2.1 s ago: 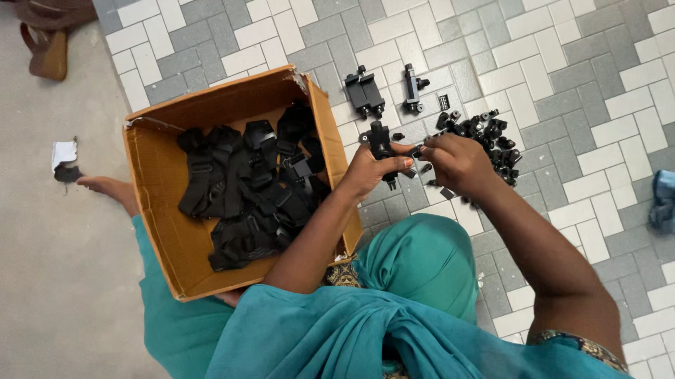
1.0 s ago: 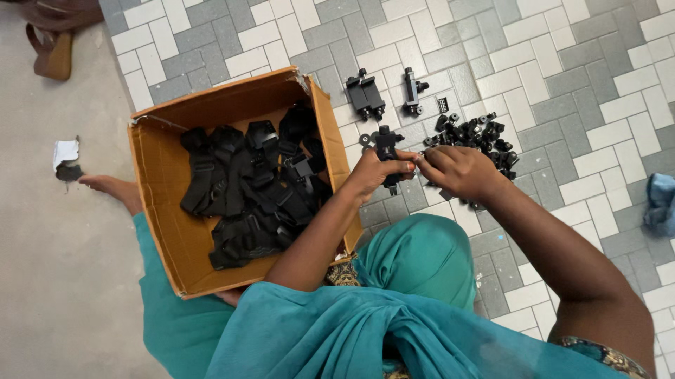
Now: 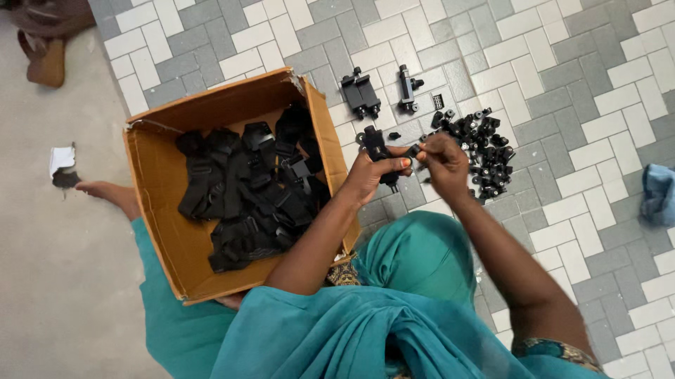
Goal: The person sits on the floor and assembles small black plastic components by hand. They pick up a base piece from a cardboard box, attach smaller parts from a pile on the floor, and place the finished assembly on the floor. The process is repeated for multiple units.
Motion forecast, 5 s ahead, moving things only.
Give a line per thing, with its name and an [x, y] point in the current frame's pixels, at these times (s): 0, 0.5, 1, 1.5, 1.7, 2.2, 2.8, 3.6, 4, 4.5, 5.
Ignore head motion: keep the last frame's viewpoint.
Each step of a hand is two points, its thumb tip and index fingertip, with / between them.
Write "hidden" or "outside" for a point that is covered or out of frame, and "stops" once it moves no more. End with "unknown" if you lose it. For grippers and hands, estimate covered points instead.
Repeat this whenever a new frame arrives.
small black screw adapter: [413, 153] [414, 160] [413, 154] [414, 153] [410, 140] [405, 128] [404, 131] [405, 142] [410, 149] [416, 151] [416, 154]
left hand: [404, 162]/[408, 152] [406, 168]/[409, 157] [409, 165]/[412, 153] [410, 164]/[412, 149] [405, 154]/[404, 137] [400, 143]/[398, 122] [398, 143]/[396, 124] [400, 155]/[399, 142] [407, 162]/[407, 148] [412, 165]/[409, 153] [365, 126]/[386, 114]
right hand: [417, 152]/[423, 149] [426, 176]/[427, 165] [419, 154]/[424, 156] [420, 155]/[420, 153] [433, 143]/[436, 132] [400, 136]/[402, 129] [398, 138]/[403, 131] [416, 142]/[417, 137] [414, 151]/[421, 154] [421, 152]/[417, 139] [422, 155]/[422, 142]

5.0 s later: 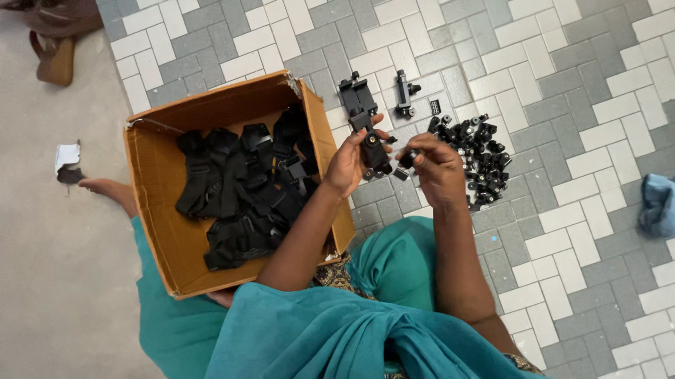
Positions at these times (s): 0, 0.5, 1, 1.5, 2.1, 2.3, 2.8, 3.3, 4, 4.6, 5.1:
black phone holder clamp: [371, 145] [383, 144] [386, 140] [383, 134] [390, 138] [392, 140] [379, 134] stops
small black screw adapter: [408, 159] [391, 159] [392, 156] [389, 149] [394, 153] [395, 157] [387, 146] [384, 147] [384, 143] [385, 152] [381, 154]
left hand: [359, 130]/[380, 118] [378, 145]/[394, 141] [384, 144]/[394, 127] [384, 142]/[385, 110] [391, 147]/[392, 116] [393, 149]/[394, 120] [377, 140]/[385, 120] [373, 138]/[386, 125] [372, 136]/[382, 136] [378, 139]/[385, 124] [375, 137]/[385, 142]
right hand: [414, 159]/[414, 147] [395, 166]/[398, 155] [399, 160]/[404, 155] [393, 156]/[396, 146] [404, 147]/[402, 163] [404, 147]/[403, 161] [401, 156]/[396, 149] [393, 160]/[390, 148] [391, 158]/[403, 139] [394, 153]/[383, 168] [379, 165]/[382, 145]

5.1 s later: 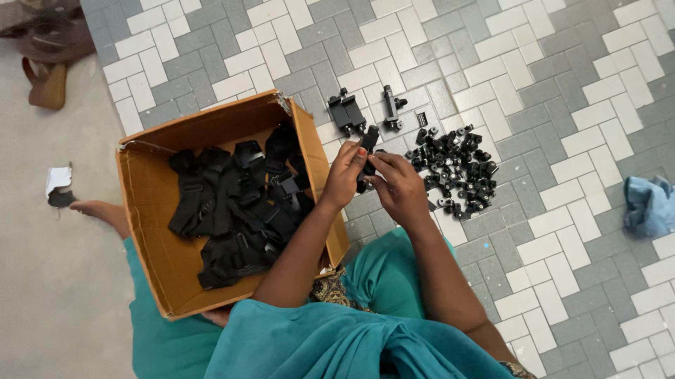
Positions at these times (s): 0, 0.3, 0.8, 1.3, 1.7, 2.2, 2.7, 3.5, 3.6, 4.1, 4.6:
black phone holder clamp: [367, 148] [383, 154] [363, 147] [378, 149] [362, 144] [374, 153] [376, 150] [364, 162] [364, 163] [364, 153] [374, 148]
small black screw adapter: [370, 165] [386, 168] [370, 158] [379, 170] [368, 161] hidden hidden [374, 160] [375, 161] [375, 152] hidden
left hand: [363, 148]/[374, 153] [381, 161]/[384, 138] [359, 148]/[368, 150] [376, 157]/[379, 133] [361, 144]/[365, 133] [365, 150]/[374, 157] [375, 155]/[373, 136] [354, 145]/[371, 153] [354, 144]/[372, 155] [358, 146]/[365, 133] [353, 143]/[364, 130]
right hand: [368, 176]/[370, 156] [393, 157]/[393, 146] [370, 170]/[377, 150] [385, 162]/[386, 157] [365, 175]/[376, 153] [373, 158]/[380, 159] [394, 146]/[387, 165] [375, 174]/[373, 149] [376, 171]/[373, 148] [374, 169]/[392, 133] [370, 172]/[390, 134]

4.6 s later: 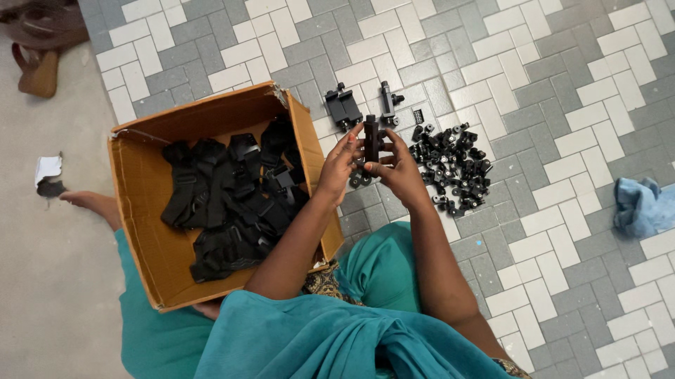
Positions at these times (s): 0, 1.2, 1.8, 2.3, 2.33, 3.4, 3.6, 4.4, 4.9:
black phone holder clamp: [371, 143] [354, 156] [357, 142] [353, 148] [353, 148] [361, 142] [369, 138] [420, 70] [419, 75]
left hand: [351, 137]/[361, 125] [351, 138]/[364, 147] [358, 140]/[361, 131] [345, 135]/[361, 125] [345, 135]/[362, 126] [346, 135]/[350, 128] [349, 137]/[360, 132] stops
right hand: [367, 167]/[387, 131] [366, 160]/[366, 145] [372, 153]/[371, 142] [385, 149]/[377, 142] [385, 148]/[378, 141] [353, 166]/[360, 144] [362, 161]/[368, 145] [417, 88]/[429, 81] [383, 116]/[400, 101]

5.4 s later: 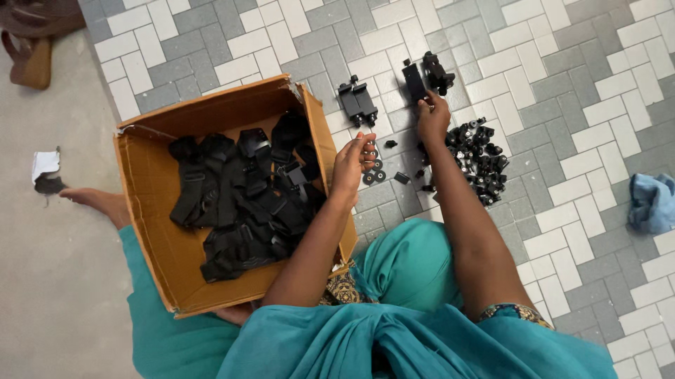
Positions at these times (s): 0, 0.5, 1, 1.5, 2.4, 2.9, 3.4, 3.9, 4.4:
black phone holder clamp: [363, 99] [363, 99] [363, 99] [363, 99] [386, 96] [399, 142] [368, 146] [387, 152] [386, 151]
small black screw adapter: hidden hidden hidden hidden hidden hidden hidden [475, 115] [487, 107]
left hand: [360, 136]/[375, 139] [360, 136]/[376, 139] [361, 136]/[377, 139] [360, 135]/[372, 136] [346, 131]/[348, 126] [339, 129]/[377, 135] [384, 155]/[382, 151] [403, 160]/[396, 156] [406, 160]/[400, 152]
right hand: [421, 100]/[428, 89] [433, 89]/[437, 84] [409, 98]/[429, 83] [406, 106]/[414, 113] [404, 100]/[399, 101] [424, 131]/[409, 123] [460, 121]/[463, 114] [470, 119]/[476, 112] [490, 107]/[503, 94]

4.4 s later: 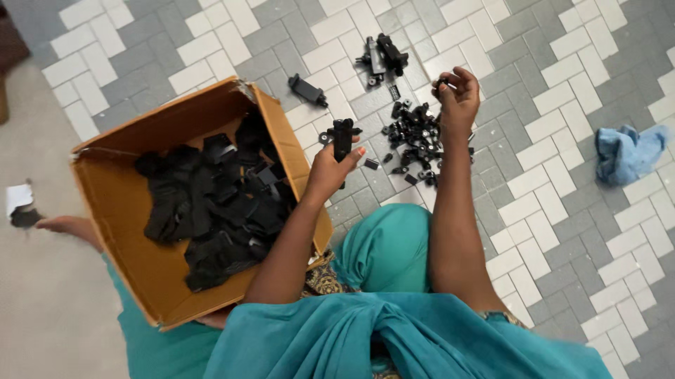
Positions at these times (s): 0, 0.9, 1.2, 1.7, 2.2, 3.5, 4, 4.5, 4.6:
black phone holder clamp: [343, 143] [309, 144] [309, 145] [309, 145] [308, 145] [313, 144] stops
small black screw adapter: [440, 86] [340, 139] [340, 139] [336, 141] [339, 143] stops
left hand: [362, 150]/[358, 142] [336, 150]/[333, 131] [334, 149]/[330, 129] [327, 148]/[333, 141] [331, 150]/[337, 141] [330, 145]/[336, 144] [338, 147]/[342, 140] stops
right hand: [443, 86]/[454, 72] [349, 148]/[344, 132] [342, 148]/[339, 133] [339, 151]/[336, 132] [343, 155]/[343, 135] [345, 149]/[340, 131] [351, 145]/[351, 143] [352, 148]/[340, 143] [353, 147]/[344, 144]

